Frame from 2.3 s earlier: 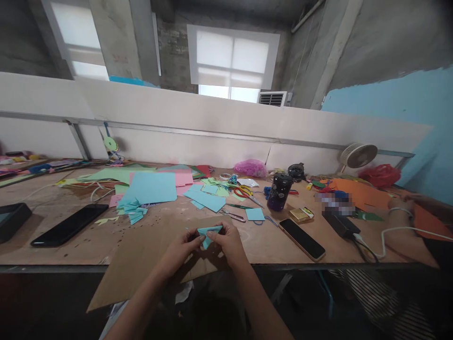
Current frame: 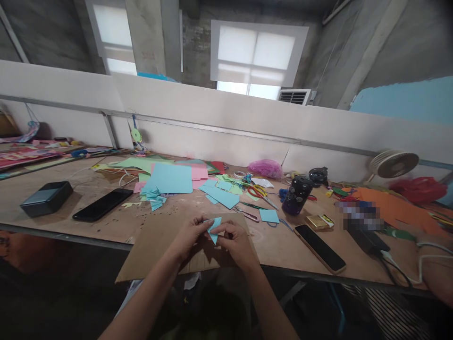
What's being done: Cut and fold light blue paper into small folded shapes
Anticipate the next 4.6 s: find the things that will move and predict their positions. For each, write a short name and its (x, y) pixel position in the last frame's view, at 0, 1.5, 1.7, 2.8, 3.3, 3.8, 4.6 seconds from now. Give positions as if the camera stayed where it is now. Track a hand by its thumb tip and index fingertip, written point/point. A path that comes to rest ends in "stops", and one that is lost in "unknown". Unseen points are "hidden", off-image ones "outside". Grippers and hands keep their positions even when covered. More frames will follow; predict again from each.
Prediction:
right hand: (220, 240)/(212, 233) (221, 229)/(222, 232) (221, 230)/(222, 232) (222, 225)/(223, 230) (222, 225)/(220, 228) (223, 226)/(223, 234) (223, 226)/(221, 227)

